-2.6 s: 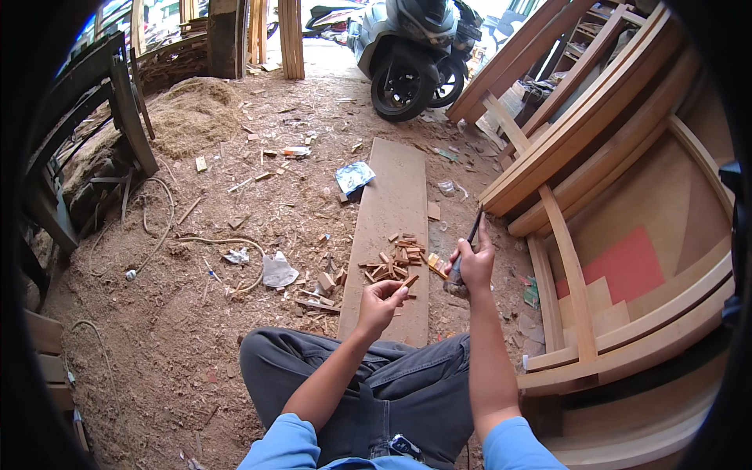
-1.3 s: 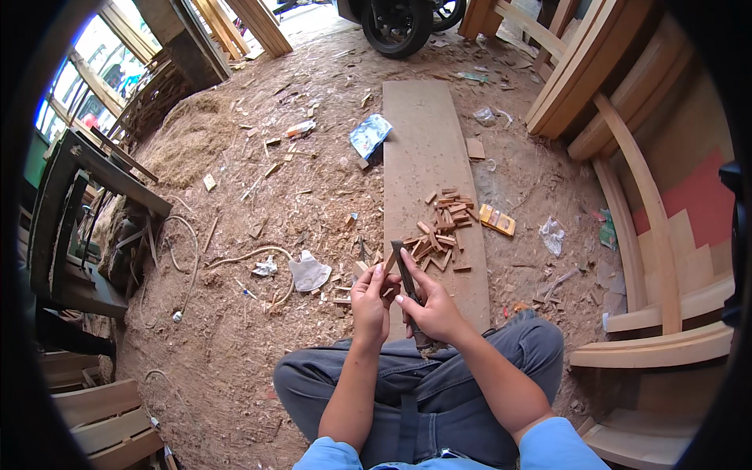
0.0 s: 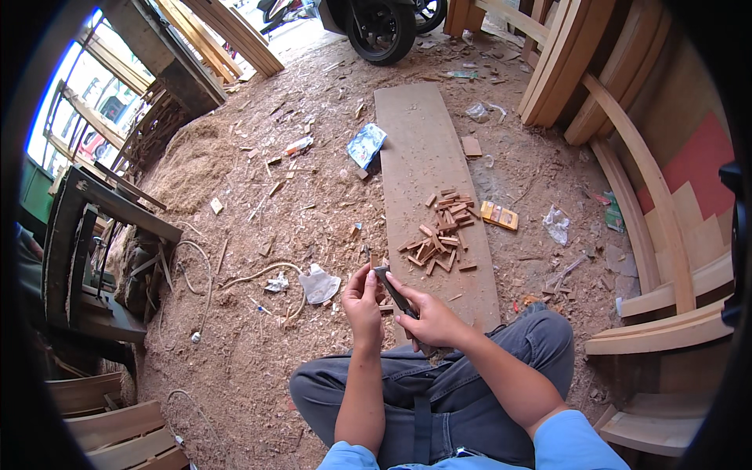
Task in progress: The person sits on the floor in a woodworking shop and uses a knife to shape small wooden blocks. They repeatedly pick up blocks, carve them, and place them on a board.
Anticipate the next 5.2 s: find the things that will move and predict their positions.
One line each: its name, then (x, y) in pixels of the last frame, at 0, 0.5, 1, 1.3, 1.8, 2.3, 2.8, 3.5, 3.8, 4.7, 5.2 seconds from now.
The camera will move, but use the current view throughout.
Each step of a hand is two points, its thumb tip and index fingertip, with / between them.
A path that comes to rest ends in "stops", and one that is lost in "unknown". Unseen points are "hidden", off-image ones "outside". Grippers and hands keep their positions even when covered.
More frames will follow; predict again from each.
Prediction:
left hand: (370, 273)/(372, 265) (370, 273)/(372, 265) (379, 268)/(380, 261) (383, 268)/(386, 263) (387, 269)/(391, 268) (382, 269)/(385, 265) (379, 269)/(382, 266) (380, 269)/(383, 264) (383, 267)/(386, 262) (383, 269)/(386, 263) (375, 267)/(380, 264)
right hand: (401, 321)/(391, 276) (399, 320)/(388, 279) (399, 305)/(394, 267) (399, 301)/(396, 265) (402, 304)/(400, 270) (401, 307)/(395, 271) (402, 308)/(394, 275) (403, 308)/(394, 272) (403, 304)/(396, 271) (404, 308)/(396, 275) (405, 300)/(401, 264)

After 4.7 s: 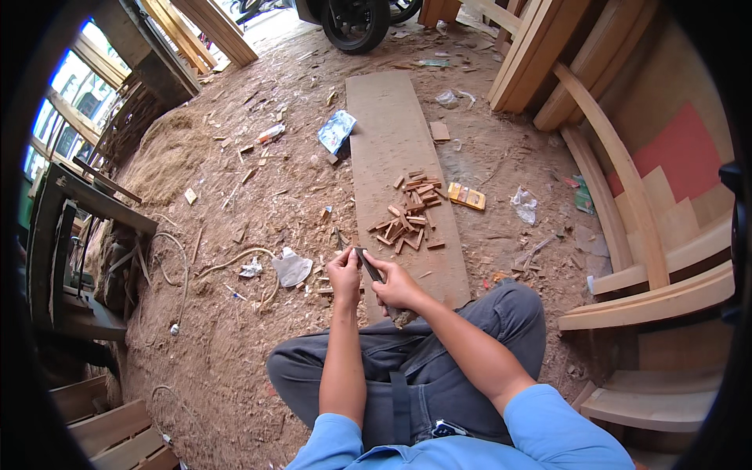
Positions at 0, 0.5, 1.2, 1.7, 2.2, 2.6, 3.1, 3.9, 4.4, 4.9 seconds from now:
dark chisel with frayed wooden handle: (377, 280) (379, 272) (399, 263) (399, 241) (416, 236) (421, 233) (416, 236) stops
small wooden peg: (354, 251) (350, 248) (353, 245) (364, 262) (372, 282) (377, 277) (386, 283) (397, 281) stops
left hand: (353, 248)/(356, 243) (346, 247)/(350, 244) (347, 247)/(354, 242) (356, 256)/(362, 257) (370, 272)/(370, 275) (372, 275)/(369, 273) (386, 281)/(383, 279) (390, 279)/(386, 277) (402, 283)/(406, 270) (393, 289)/(398, 270)
right hand: (374, 284)/(366, 253) (376, 277)/(371, 243) (388, 266)/(394, 234) (392, 263)/(401, 241) (398, 236)/(418, 229) (398, 227)/(412, 226) (410, 218)/(412, 228) (398, 227)/(400, 235) stops

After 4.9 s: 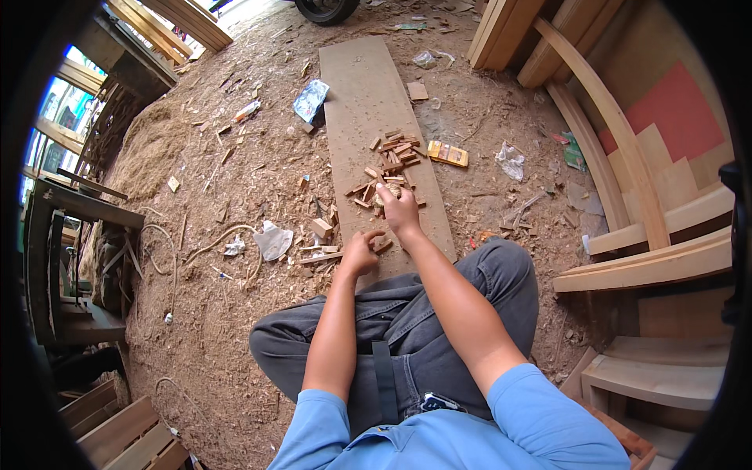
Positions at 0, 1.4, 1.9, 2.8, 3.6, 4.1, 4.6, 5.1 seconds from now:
dark chisel with frayed wooden handle: (391, 196) (385, 205) (379, 212) (374, 223) stops
right hand: (379, 186)/(380, 194) (374, 190)/(373, 198) (372, 192)/(369, 204) (364, 203)/(366, 216) (363, 200)/(364, 213) stops

